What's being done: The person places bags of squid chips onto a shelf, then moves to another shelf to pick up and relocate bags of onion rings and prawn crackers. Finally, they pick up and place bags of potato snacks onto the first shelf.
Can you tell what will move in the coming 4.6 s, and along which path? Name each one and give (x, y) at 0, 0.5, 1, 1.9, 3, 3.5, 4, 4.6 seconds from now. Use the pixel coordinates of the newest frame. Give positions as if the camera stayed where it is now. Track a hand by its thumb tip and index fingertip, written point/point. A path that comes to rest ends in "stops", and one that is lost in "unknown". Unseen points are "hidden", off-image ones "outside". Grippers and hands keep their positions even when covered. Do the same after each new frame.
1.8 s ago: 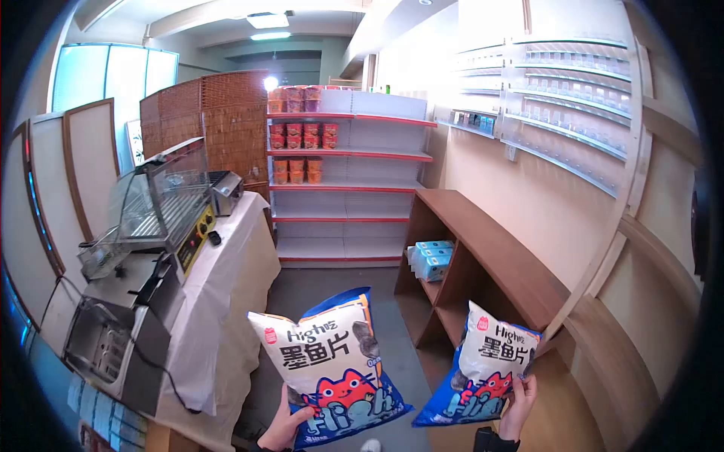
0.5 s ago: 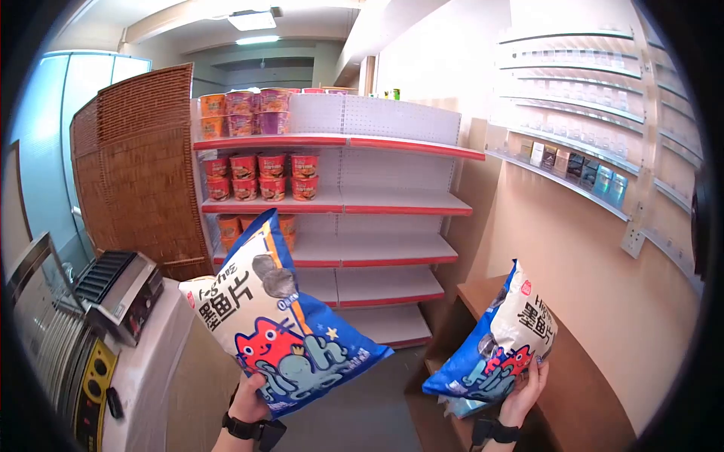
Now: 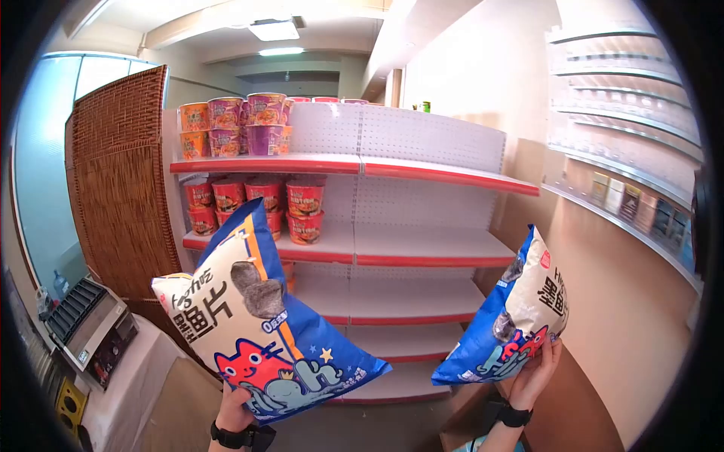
blue and white squid chip bag: (258, 322) (276, 164) (328, 100) (323, 124) (315, 123) (315, 124) (317, 122) (313, 129)
blue and white squid chip bag: (515, 316) (432, 194) (400, 113) (373, 118) (368, 124) stops
left hand: (248, 391)/(248, 356) (263, 224)/(242, 200) (318, 100)/(296, 78) (318, 138)/(341, 130) (325, 144)/(333, 131) (312, 152)/(316, 142) (323, 148)/(319, 138) (316, 163)/(318, 158)
right hand: (548, 337)/(547, 334) (471, 193)/(470, 199) (417, 97)/(419, 102) (386, 104)/(387, 105) (381, 119)/(385, 120) (378, 124)/(388, 125) (383, 124)/(392, 121) (391, 114)/(399, 114)

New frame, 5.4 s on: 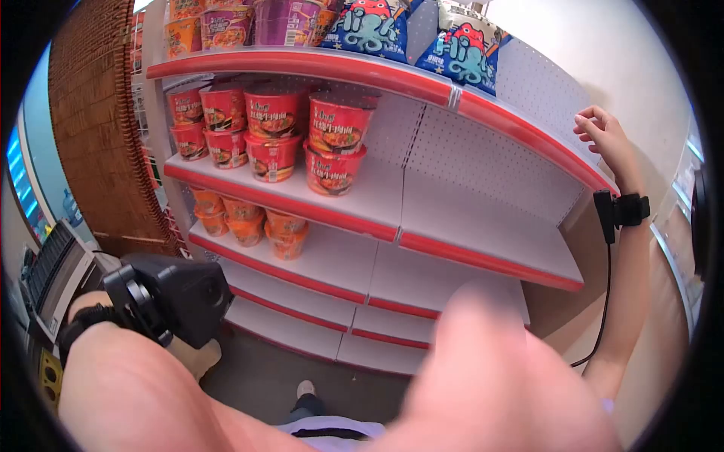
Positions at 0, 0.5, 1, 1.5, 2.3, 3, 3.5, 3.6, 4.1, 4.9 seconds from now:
right hand: (577, 115)/(580, 123) (644, 286)/(639, 283) unknown

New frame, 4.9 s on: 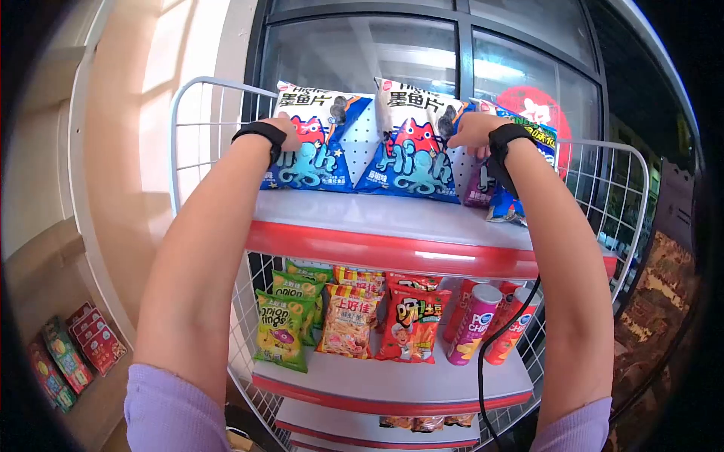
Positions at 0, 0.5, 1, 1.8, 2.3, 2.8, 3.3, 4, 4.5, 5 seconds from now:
blue and white squid chip bag: (415, 141) (412, 139) (406, 119) hidden hidden hidden hidden hidden hidden hidden
left hand: (294, 147)/(274, 120) (281, 144)/(265, 151) (287, 103)/(284, 99) unknown
right hand: (451, 144)/(465, 148) (425, 152)/(445, 154) (430, 121)/(436, 126) unknown

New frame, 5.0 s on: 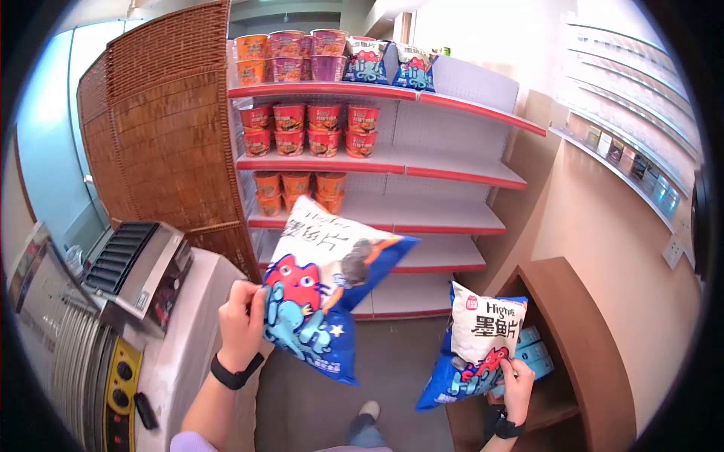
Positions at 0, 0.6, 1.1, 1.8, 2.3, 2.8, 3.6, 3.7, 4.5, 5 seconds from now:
blue and white squid chip bag: (320, 285) (382, 57) (372, 56) (375, 59) (380, 59) (378, 62) hidden hidden hidden hidden
blue and white squid chip bag: (478, 345) (448, 88) (422, 54) (413, 63) (417, 65) (417, 66) hidden hidden hidden hidden
left hand: (258, 290)/(253, 294) (370, 46)/(365, 43) (362, 52)/(359, 51) (369, 77)/(382, 48) (384, 72)/(386, 49) (362, 142)/(364, 127) (450, 245)/(458, 241) (472, 282)/(483, 279) unknown
right hand: (502, 363)/(507, 374) (484, 95)/(482, 97) (442, 51)/(445, 57) (427, 60)/(430, 64) (429, 68)/(433, 69) (462, 118)/(460, 115) (508, 402)/(510, 403) outside unknown

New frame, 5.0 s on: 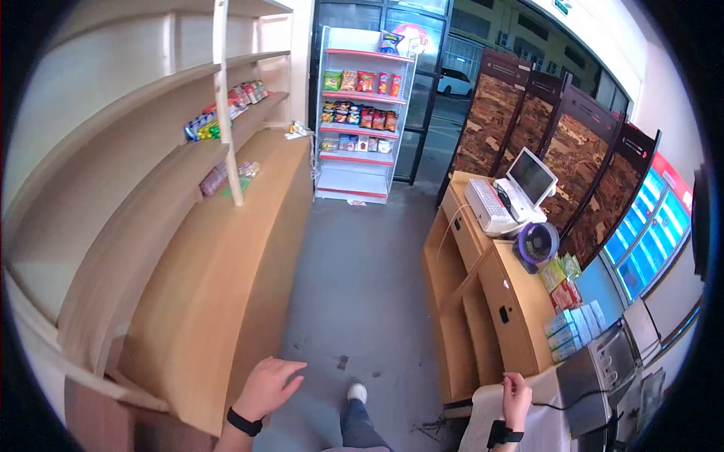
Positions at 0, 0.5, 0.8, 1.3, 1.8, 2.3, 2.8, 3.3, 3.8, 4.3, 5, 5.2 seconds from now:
blue Lonely God potato snack bag: (391, 43) (391, 43) (391, 43) (391, 43) (391, 43) (391, 43) (390, 40) (330, 51) (327, 78) (319, 82) (334, 91) (354, 101)
purple and white squid chip bag: hidden hidden hidden (374, 36) (374, 36) (374, 36) (374, 36) (374, 36) (374, 36) (383, 37) (374, 24) (355, 32)
left hand: (301, 379)/(302, 367) (297, 210)/(295, 206) (280, 168)/(280, 167) (321, 124)/(322, 124) (327, 102)/(327, 101) (328, 87)/(327, 86) (339, 81)/(338, 78) (346, 61)/(334, 60) (345, 74)/(333, 73) (336, 81)/(321, 83) (357, 83)/(344, 85) (372, 94)/(362, 98)
right hand: (508, 379)/(507, 377) (416, 179)/(415, 178) (367, 149)/(367, 149) (390, 134)/(391, 135) (382, 79)/(382, 79) (382, 41)/(383, 42) (384, 38)/(387, 40) (359, 49)/(358, 48) (368, 35)/(367, 35) (384, 34)/(390, 37) (385, 23)/(385, 25) (373, 36)/(372, 38)

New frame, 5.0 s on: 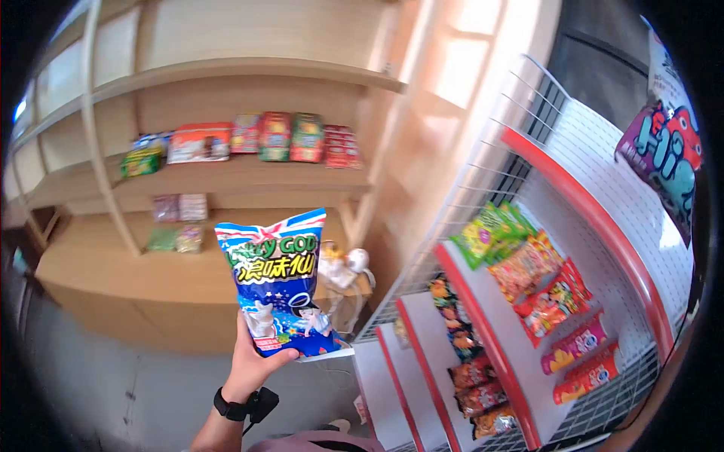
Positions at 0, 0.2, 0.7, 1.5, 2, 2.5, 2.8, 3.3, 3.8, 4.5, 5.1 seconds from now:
blue Lonely God potato snack bag: (277, 285) (133, 356) hidden hidden hidden hidden hidden hidden hidden hidden hidden
purple and white squid chip bag: (667, 141) (551, 86) (139, 339) hidden hidden hidden hidden hidden hidden hidden hidden
left hand: (298, 352)/(262, 304) (161, 410)/(124, 364) unknown

